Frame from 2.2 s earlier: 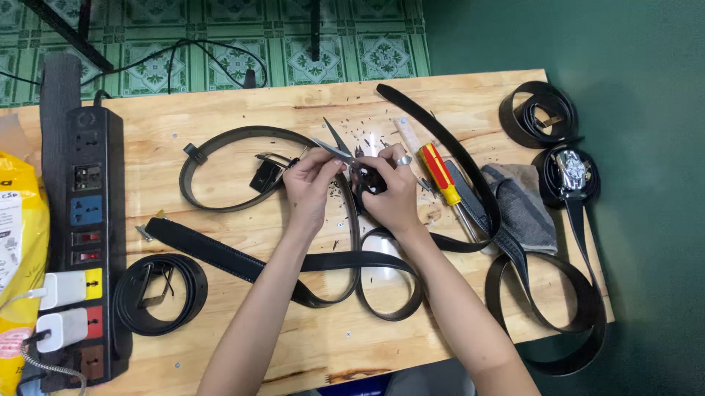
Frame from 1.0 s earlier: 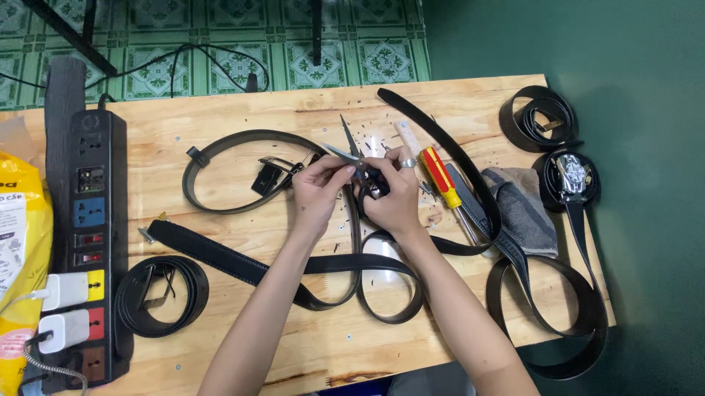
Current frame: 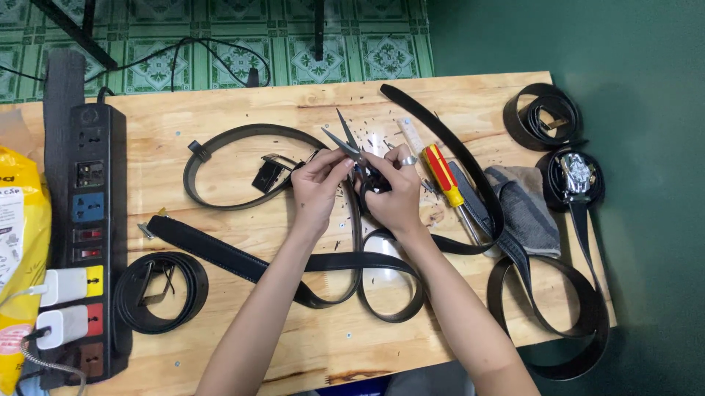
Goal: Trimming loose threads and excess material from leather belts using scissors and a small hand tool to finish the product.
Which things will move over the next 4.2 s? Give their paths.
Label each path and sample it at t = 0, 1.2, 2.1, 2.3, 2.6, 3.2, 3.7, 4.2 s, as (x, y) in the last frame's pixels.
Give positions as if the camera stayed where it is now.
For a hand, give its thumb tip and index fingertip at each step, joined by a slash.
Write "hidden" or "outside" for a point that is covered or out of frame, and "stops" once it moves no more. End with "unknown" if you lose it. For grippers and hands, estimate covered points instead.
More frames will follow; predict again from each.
left hand: (356, 160)/(350, 147) (350, 157)/(346, 143) (344, 155)/(341, 141) (342, 154)/(338, 141) (340, 154)/(338, 143) (345, 155)/(343, 146) (351, 159)/(348, 150) (349, 160)/(345, 150)
right hand: (356, 175)/(363, 155) (361, 175)/(364, 145) (372, 178)/(365, 155) (367, 171)/(371, 146) (358, 180)/(364, 154) (360, 180)/(363, 156) (356, 174)/(362, 156) (355, 176)/(361, 156)

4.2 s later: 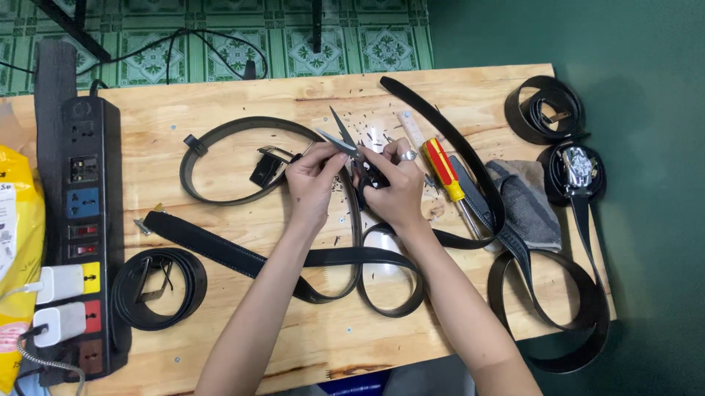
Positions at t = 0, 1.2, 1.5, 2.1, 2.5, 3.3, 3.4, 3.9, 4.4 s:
left hand: (348, 156)/(343, 145) (341, 150)/(337, 140) (342, 151)/(339, 142) (344, 151)/(341, 142) (342, 151)/(337, 141) (336, 150)/(307, 136) (337, 151)/(307, 138) (337, 150)/(307, 139) (332, 147)/(304, 137)
right hand: (354, 171)/(359, 151) (356, 172)/(362, 150) (355, 173)/(361, 157) (358, 178)/(363, 158) (359, 177)/(361, 156) (358, 178)/(359, 160) (361, 180)/(359, 162) (372, 184)/(360, 160) (369, 180)/(361, 157)

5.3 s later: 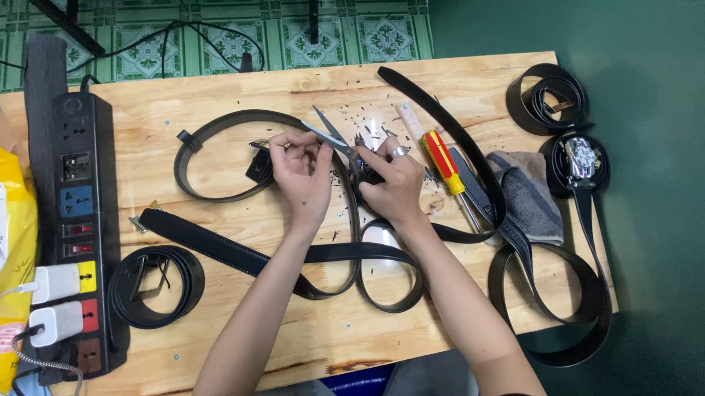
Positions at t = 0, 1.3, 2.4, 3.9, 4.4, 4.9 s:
left hand: (328, 140)/(302, 141) (327, 142)/(300, 152) (324, 139)/(294, 141) (326, 142)/(286, 128) (319, 145)/(282, 131) (321, 144)/(281, 132)
right hand: (369, 178)/(355, 153) (368, 178)/(355, 154) (367, 175)/(355, 152) (369, 161)/(355, 146) stops

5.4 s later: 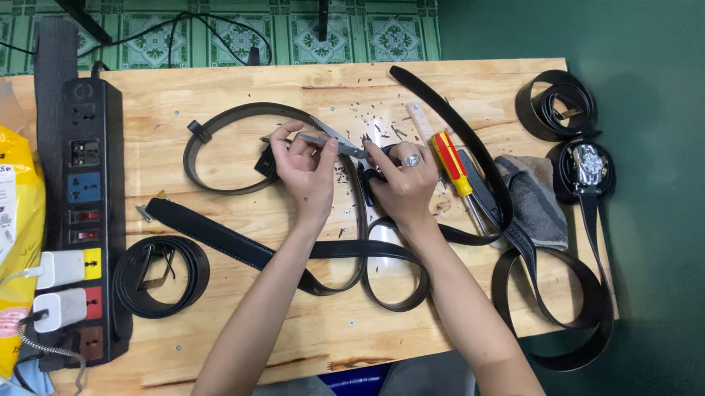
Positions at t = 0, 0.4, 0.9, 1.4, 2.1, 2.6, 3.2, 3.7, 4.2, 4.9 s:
black-handled scissors: (358, 153) (358, 152) (361, 150) (363, 151) (362, 149) (365, 146) (360, 148) (370, 145) (415, 141) (471, 140)
left hand: (334, 139)/(297, 125) (335, 139)/(299, 124) (325, 153)/(301, 125) (324, 154)/(303, 124) (324, 152)/(302, 124) (325, 151)/(302, 122) (359, 147)/(321, 119) (335, 135)/(320, 126) (336, 145)/(328, 129) (351, 146)/(348, 143)
right hand: (378, 155)/(369, 145) (377, 153)/(370, 145) (375, 151)/(371, 144) (377, 157)/(371, 145) (380, 163)/(370, 143) (383, 165)/(374, 140) (380, 163)/(372, 143) (384, 162)/(382, 138) (386, 150)/(407, 163) (474, 142)/(471, 138)

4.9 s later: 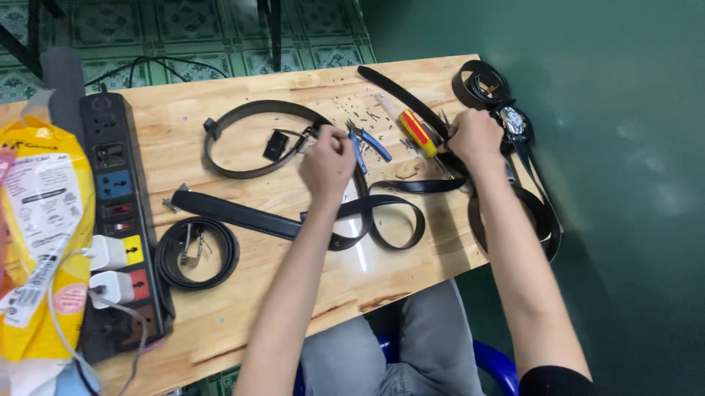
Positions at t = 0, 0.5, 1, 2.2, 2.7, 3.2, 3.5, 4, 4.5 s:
black-handled scissors: (452, 134) (469, 176) stops
black leather belt strap without buckle: (381, 184) (381, 184) (381, 184) (381, 184) (381, 184) (381, 184) (381, 184) (381, 184) (396, 223)
black leather belt with pin buckle: (272, 106) (272, 106) (263, 132) (265, 123) (259, 123) (268, 124) (273, 120) (277, 110) (278, 113)
left hand: (343, 142)/(341, 141) (330, 154)/(332, 149) (284, 178)/(271, 168) (292, 172)/(301, 167) (290, 175)/(294, 171) (292, 168)/(301, 168) (319, 167)/(320, 152) (321, 166)/(319, 150) (279, 184)/(280, 171)
right hand: (454, 135)/(452, 132) (393, 304)/(383, 292) outside (381, 161)/(368, 170) (384, 158)/(371, 169) (392, 161)/(377, 172) (395, 165)/(379, 175) (473, 198)/(464, 203) (444, 281)/(446, 246)

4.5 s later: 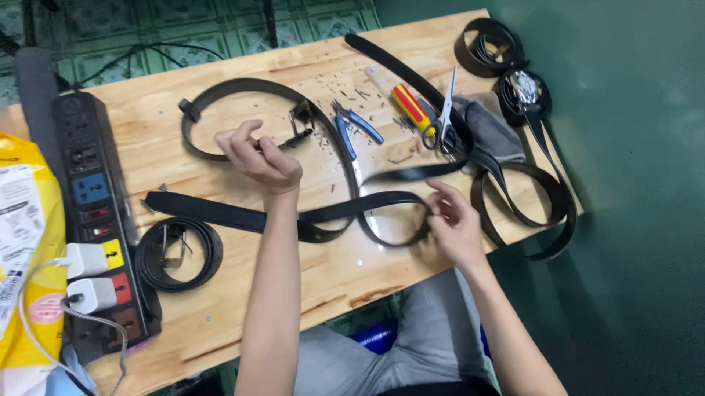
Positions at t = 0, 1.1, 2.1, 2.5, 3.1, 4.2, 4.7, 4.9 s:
black-handled scissors: (444, 119) (444, 119) (444, 119) (444, 119) (445, 108) (392, 90) (349, 116) (347, 115)
black leather belt strap without buckle: (380, 176) (374, 200) (372, 199) (374, 199) (373, 199) (366, 200) stops
left hand: (263, 138)/(262, 124) (296, 144)/(301, 139) (375, 137)/(363, 122) (349, 116)/(352, 102) (338, 119)/(338, 105) (346, 116)/(334, 100) (334, 112)/(318, 99) (334, 112)/(315, 95)
right hand: (433, 219)/(431, 186) (364, 139)/(361, 111) (370, 110)/(372, 103) (371, 105)/(372, 101) (428, 132)/(440, 133) (371, 120)/(378, 114) (359, 147)/(371, 138) (361, 150)/(371, 138)

